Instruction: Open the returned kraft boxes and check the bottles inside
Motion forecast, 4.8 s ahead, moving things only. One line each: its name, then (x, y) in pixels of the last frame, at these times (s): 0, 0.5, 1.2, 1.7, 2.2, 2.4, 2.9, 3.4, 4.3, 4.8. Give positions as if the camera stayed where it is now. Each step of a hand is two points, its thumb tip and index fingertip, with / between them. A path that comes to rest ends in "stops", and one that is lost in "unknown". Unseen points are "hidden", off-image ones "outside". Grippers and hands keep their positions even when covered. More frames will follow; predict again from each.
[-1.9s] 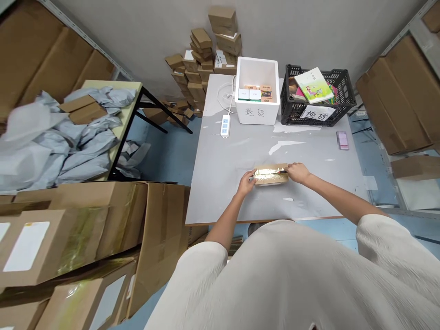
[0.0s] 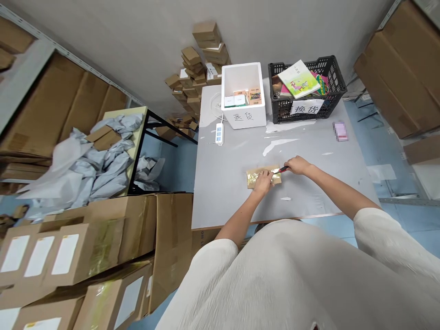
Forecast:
red and black utility knife: (283, 170) (290, 172) (295, 179) (295, 176) (291, 177) (290, 178) (291, 178) (294, 169) (277, 177) (289, 168)
left hand: (271, 185)/(273, 176) (272, 186)/(273, 177) (273, 185)/(274, 175) (271, 177)/(271, 166) (271, 175)/(271, 166) (271, 175)/(271, 167) (270, 176)/(271, 167) (272, 180)/(271, 169) (270, 178)/(262, 169) (261, 188)/(269, 174)
right hand: (288, 168)/(287, 170) (292, 174)/(292, 176) (292, 181)/(295, 183) (294, 177)/(292, 177) (292, 181)/(289, 175) (291, 181)/(288, 175) (292, 181)/(290, 175) (294, 173)/(293, 167) (274, 174)/(276, 177) (290, 168)/(290, 172)

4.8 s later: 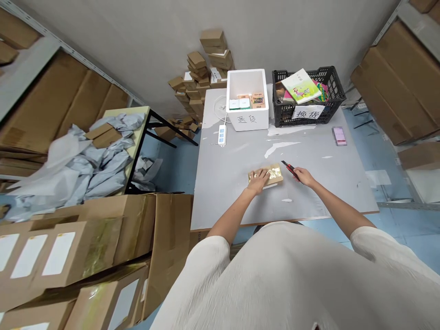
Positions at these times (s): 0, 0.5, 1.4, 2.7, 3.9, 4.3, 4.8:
red and black utility knife: (291, 170) (291, 173) (294, 182) (292, 178) (288, 178) stops
left hand: (263, 189)/(271, 176) (273, 184)/(276, 175) (273, 184)/(276, 177) (269, 176)/(274, 168) stops
right hand: (292, 170)/(292, 174) (294, 174)/(293, 174) (292, 184)/(295, 185) (293, 181)/(289, 175) (288, 181)/(287, 175) stops

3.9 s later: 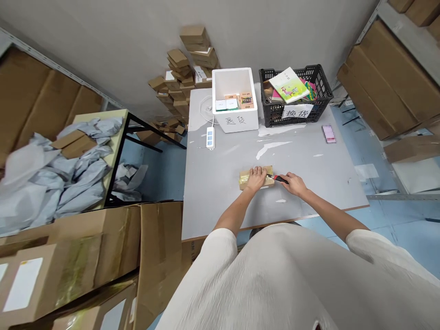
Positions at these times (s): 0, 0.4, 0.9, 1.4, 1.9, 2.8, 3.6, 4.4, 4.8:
red and black utility knife: (280, 179) (282, 178) (281, 176) (283, 176) (283, 176) (295, 164) (293, 171) stops
left hand: (261, 177)/(266, 170) (260, 176)/(265, 171) (261, 176)/(265, 171) (262, 177)/(265, 173) (269, 177)/(265, 168) (266, 179)/(262, 168) (253, 184)/(246, 171) (248, 188)/(247, 181) (246, 190)/(246, 190)
right hand: (281, 182)/(279, 176) (282, 181)/(280, 176) (281, 180)/(279, 175) (286, 179)/(284, 173) (284, 180)/(282, 174) (297, 171)/(298, 167) (284, 170)/(283, 164) (273, 161)/(273, 161) (274, 166)/(271, 162)

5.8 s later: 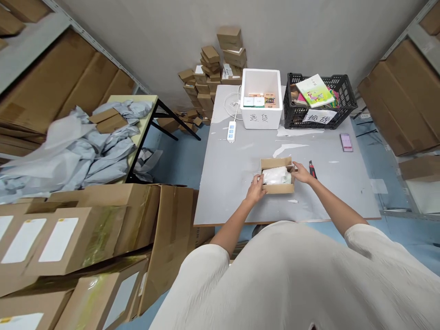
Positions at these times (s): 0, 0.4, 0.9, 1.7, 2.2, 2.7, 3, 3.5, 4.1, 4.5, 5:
small kraft shipping box: (277, 176) (278, 176) (276, 177) (278, 176) (275, 177) (276, 178) (276, 178) (276, 178) (281, 178) (282, 181) (266, 170)
white packing wrap: (276, 175) (276, 175) (272, 176) (286, 148) (293, 160) stops
green and white product box: hidden hidden hidden (275, 178) (275, 178) (268, 180) (268, 180) (268, 179) (273, 178) (279, 168) (292, 152)
left hand: (265, 191)/(264, 174) (265, 191)/(264, 171) (267, 191)/(265, 164) (267, 191)/(264, 166) (265, 193)/(263, 168) (265, 193)/(264, 168) (266, 194)/(264, 168) (266, 195)/(264, 169) (270, 193)/(266, 167) (272, 193)/(271, 172) (261, 187)/(256, 181)
right hand: (291, 174)/(291, 163) (299, 177)/(298, 166) (282, 178)/(280, 174) (297, 154)/(296, 152) (297, 157)/(297, 155) (272, 184)/(271, 178) (273, 184)/(269, 177) (274, 184)/(270, 177) (280, 184)/(277, 177) (286, 177)/(289, 168) (292, 158)/(299, 144)

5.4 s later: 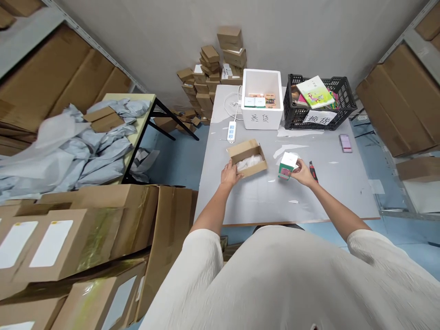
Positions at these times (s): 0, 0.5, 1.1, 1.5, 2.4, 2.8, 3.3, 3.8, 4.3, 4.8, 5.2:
green and white product box: (288, 165) (284, 177) (284, 180) (283, 180) (284, 181) (283, 181) (283, 182) (282, 180) (281, 181) stops
left hand: (243, 175)/(239, 170) (265, 183)/(267, 172) (283, 188)/(279, 172) (284, 189)/(280, 173) (282, 191)/(280, 172) (283, 189)/(283, 173) (280, 190)/(283, 179) (283, 189)/(279, 173) (283, 190)/(280, 175) (283, 189)/(279, 176) (282, 185)/(278, 171)
right hand: (287, 173)/(292, 160) (284, 184)/(286, 171) (285, 189)/(286, 172) (289, 185)/(285, 181) (290, 168)/(286, 166) (285, 179)/(283, 170) (293, 179)/(289, 176) (287, 179)/(287, 176) (283, 184)/(286, 180) (283, 183)/(285, 177) (288, 173)/(289, 164)

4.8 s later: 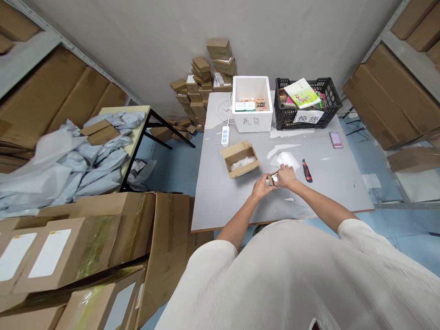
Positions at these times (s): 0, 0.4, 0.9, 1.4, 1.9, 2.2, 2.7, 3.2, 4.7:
cream bottle with pale green lid: (274, 178) (276, 170) (282, 160) (281, 164) (280, 163) (279, 158) (279, 159) (280, 156) (274, 160)
left hand: (276, 188)/(272, 175) (276, 183)/(271, 170) (273, 188)/(265, 166) (285, 171)/(279, 162) (273, 160)/(283, 162) (279, 161)/(276, 159) (279, 165)/(282, 162) (288, 169)/(275, 157) unknown
right hand: (276, 182)/(278, 176) (279, 171)/(279, 162) (286, 149)/(292, 149) (281, 146)/(284, 146) (285, 150)/(277, 159) (281, 149)/(279, 151) (281, 150)/(276, 153) (278, 147)/(284, 148) (276, 169)/(272, 151)

